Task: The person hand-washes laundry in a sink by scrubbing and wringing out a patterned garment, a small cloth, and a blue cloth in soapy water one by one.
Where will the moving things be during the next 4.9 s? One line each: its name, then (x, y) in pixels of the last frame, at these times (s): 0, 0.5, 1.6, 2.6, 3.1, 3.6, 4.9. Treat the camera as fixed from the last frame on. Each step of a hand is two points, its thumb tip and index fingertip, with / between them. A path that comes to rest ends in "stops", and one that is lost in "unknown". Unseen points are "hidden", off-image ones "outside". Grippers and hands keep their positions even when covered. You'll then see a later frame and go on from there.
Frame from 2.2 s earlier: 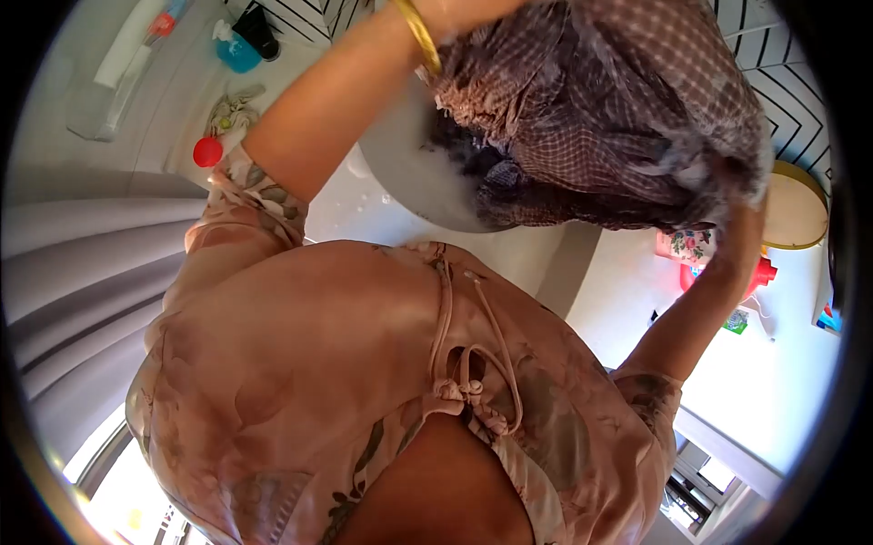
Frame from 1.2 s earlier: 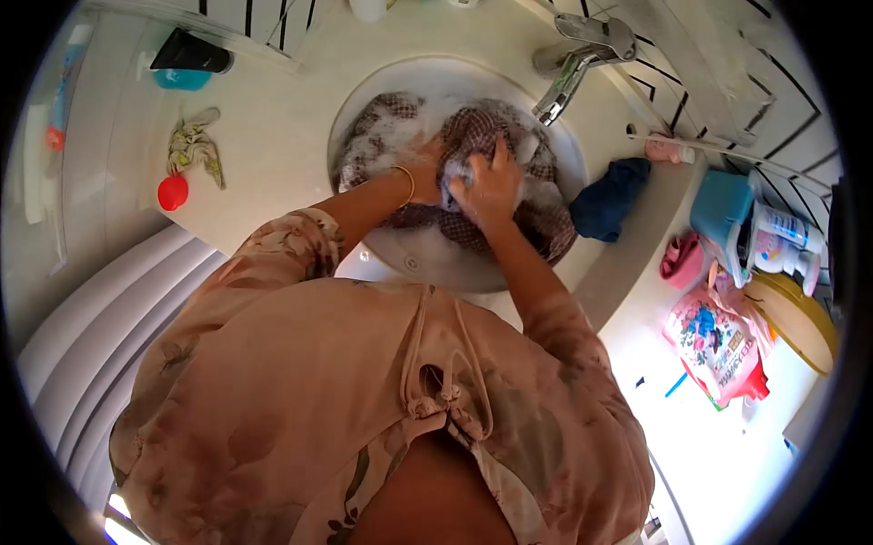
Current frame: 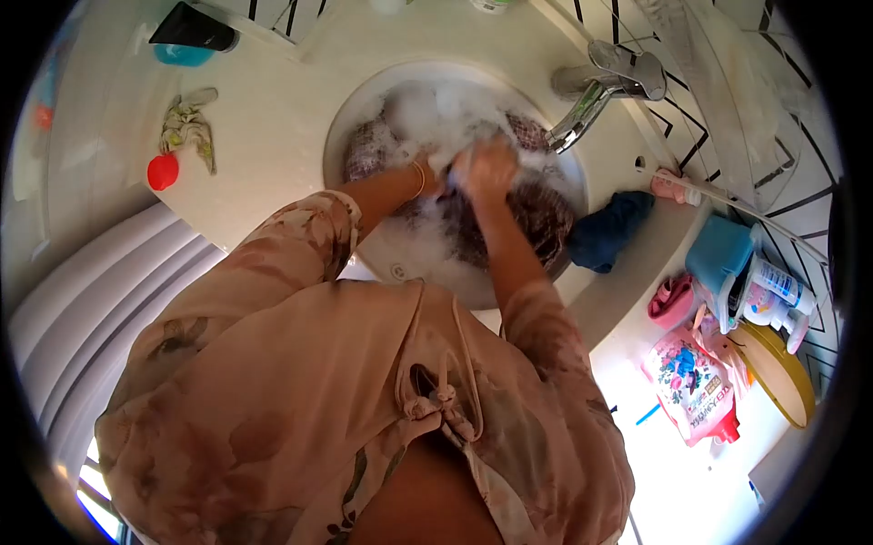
brown plaid garment: (484, 198) (488, 193) (499, 195) (468, 308) (563, 369) (563, 350) (474, 192)
left hand: (439, 186)/(454, 167) (441, 191)/(445, 171) (451, 189)/(456, 158) (473, 273)/(521, 224) (469, 258)/(474, 157) outside (442, 184)/(442, 152)
right hand: (462, 157)/(478, 146) (469, 162)/(480, 160) (473, 155)/(484, 158) (459, 263)/(534, 223) unknown

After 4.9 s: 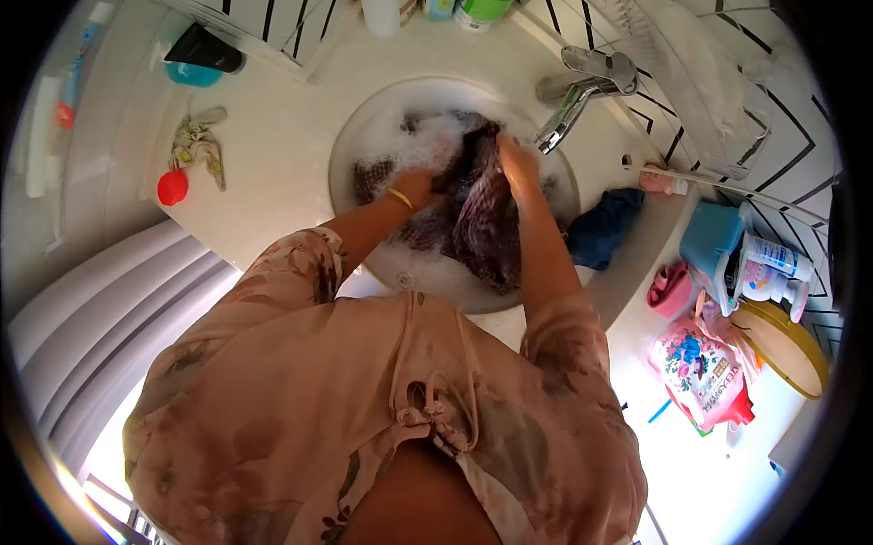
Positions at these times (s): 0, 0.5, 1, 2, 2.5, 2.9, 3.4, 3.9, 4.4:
brown plaid garment: (471, 202) (465, 211) (464, 208) (474, 227) (467, 220) (478, 239) (470, 223) (484, 217) (463, 221)
left hand: (440, 196)/(439, 166) (436, 177)/(435, 168) (446, 185)/(447, 156) (439, 183)/(432, 145) (443, 158)/(428, 139) (462, 169)/(443, 152) (427, 181)/(422, 167) (461, 212)/(441, 162) (434, 166)/(430, 159)
right hand: (492, 143)/(503, 144) (464, 147)/(469, 148) (451, 153)/(464, 155) (465, 172)/(472, 167) (448, 166)/(453, 163) (472, 175)/(491, 152) (442, 173)/(454, 160) (456, 237)/(472, 216) (454, 169)/(462, 167)

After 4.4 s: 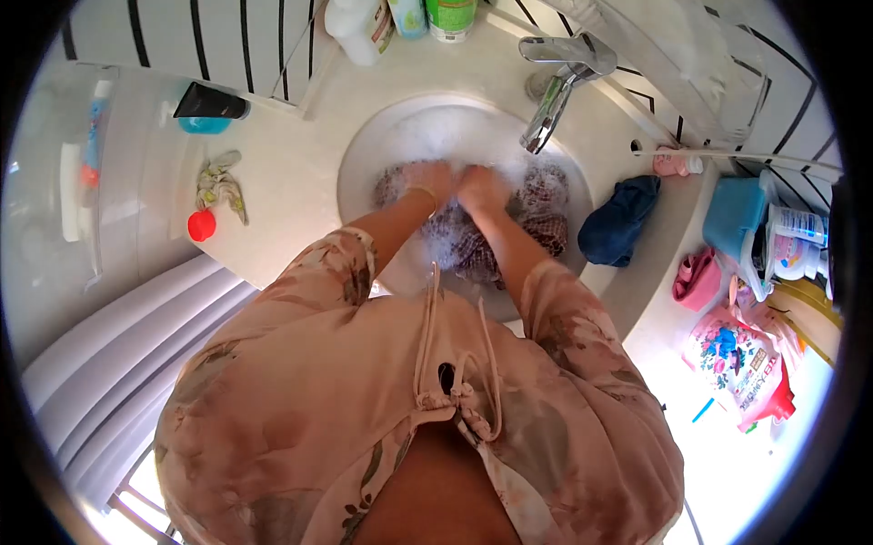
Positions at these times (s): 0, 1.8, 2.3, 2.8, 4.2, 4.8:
brown plaid garment: (477, 232) (448, 303) (437, 332) (420, 380) (399, 492) (499, 455)
left hand: (444, 180)/(440, 174) (477, 350)/(484, 266) unknown
right hand: (460, 181)/(470, 178) (506, 340)/(513, 319) unknown

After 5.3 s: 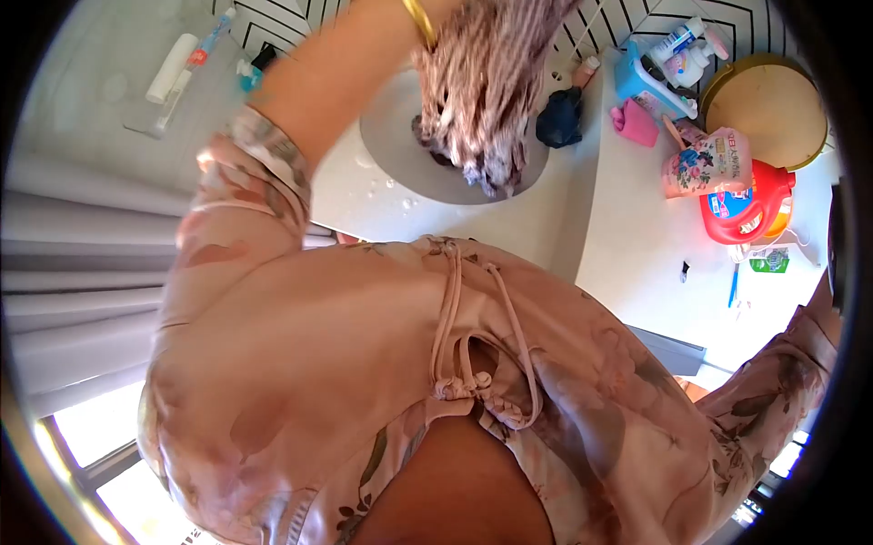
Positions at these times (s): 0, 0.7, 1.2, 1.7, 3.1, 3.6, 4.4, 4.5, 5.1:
brown plaid garment: (506, 81) (527, 110) (506, 59) (459, 70) (479, 94) (461, 141) outside outside (514, 30)

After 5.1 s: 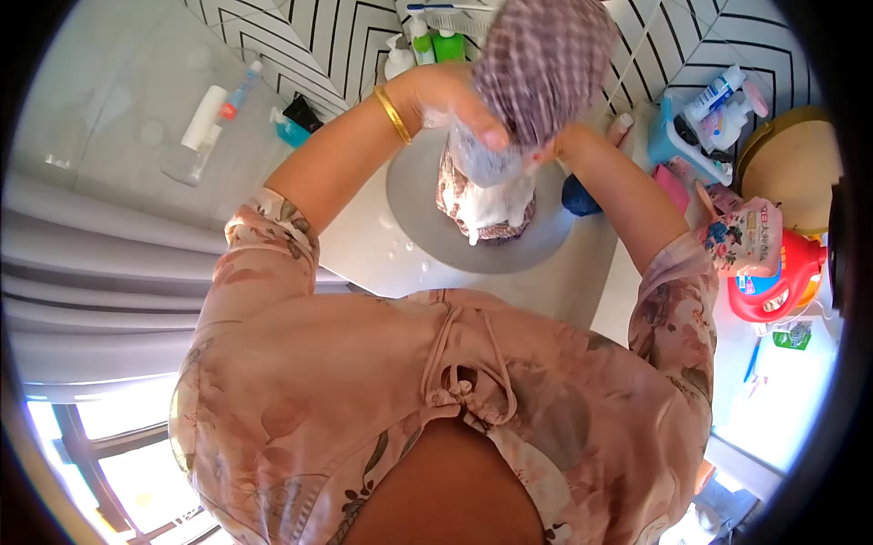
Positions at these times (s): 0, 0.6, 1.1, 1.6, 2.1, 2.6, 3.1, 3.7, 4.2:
brown plaid garment: (511, 123) (469, 129) (478, 85) (508, 124) (488, 125) (468, 99) (477, 100) (478, 139) (461, 80)
left hand: (494, 150)/(546, 128) (490, 142)/(484, 100) (494, 56)/(493, 51) (415, 14)/(429, 4) (483, 84)/(520, 79) (436, 37)/(462, 39) (438, 81)/(508, 70) (519, 181)/(517, 79) (550, 65)/(531, 57)
right hand: (503, 189)/(476, 149) (476, 168)/(461, 135) (458, 136)/(526, 101) (486, 106)/(455, 65) (509, 190)/(468, 154) (464, 153)/(547, 120) (494, 173)/(466, 130) (516, 181)/(490, 139) (483, 139)/(560, 115)

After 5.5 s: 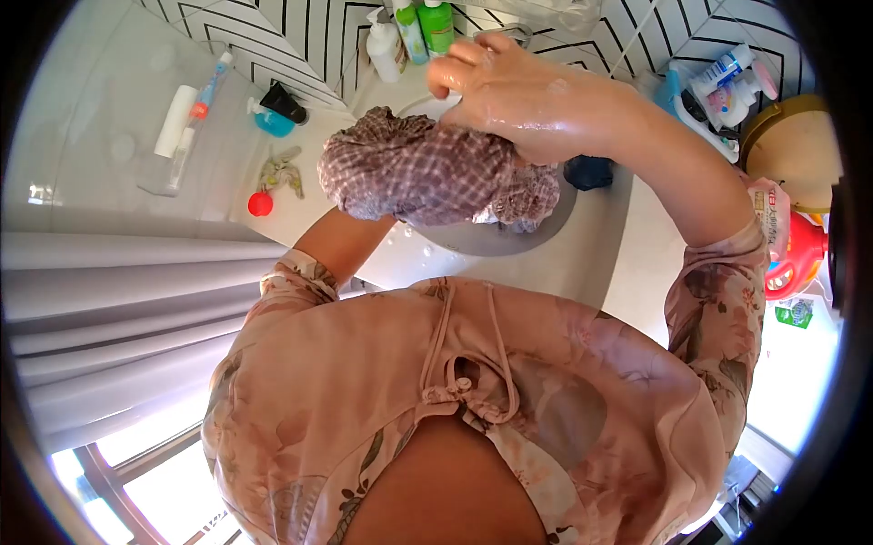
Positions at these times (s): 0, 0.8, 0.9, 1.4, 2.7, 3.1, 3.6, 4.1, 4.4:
brown plaid garment: (430, 170) (453, 99) (446, 105) (427, 176) (411, 97) (406, 95) (434, 191) (437, 194) (412, 190)
left hand: (477, 161)/(491, 119) (493, 97)/(500, 65) (477, 109)/(492, 79) (489, 122)/(519, 114) (399, 57)/(430, 56) (447, 115)/(442, 77) (478, 161)/(481, 135) (493, 206)/(512, 204) (483, 158)/(522, 164)
right hand: (523, 140)/(461, 114) (487, 122)/(512, 76) (499, 121)/(501, 73) (526, 135)/(499, 111) (501, 189)/(464, 226) (502, 121)/(458, 108) (521, 108)/(494, 90) (468, 131)/(459, 114) (483, 126)/(475, 110)

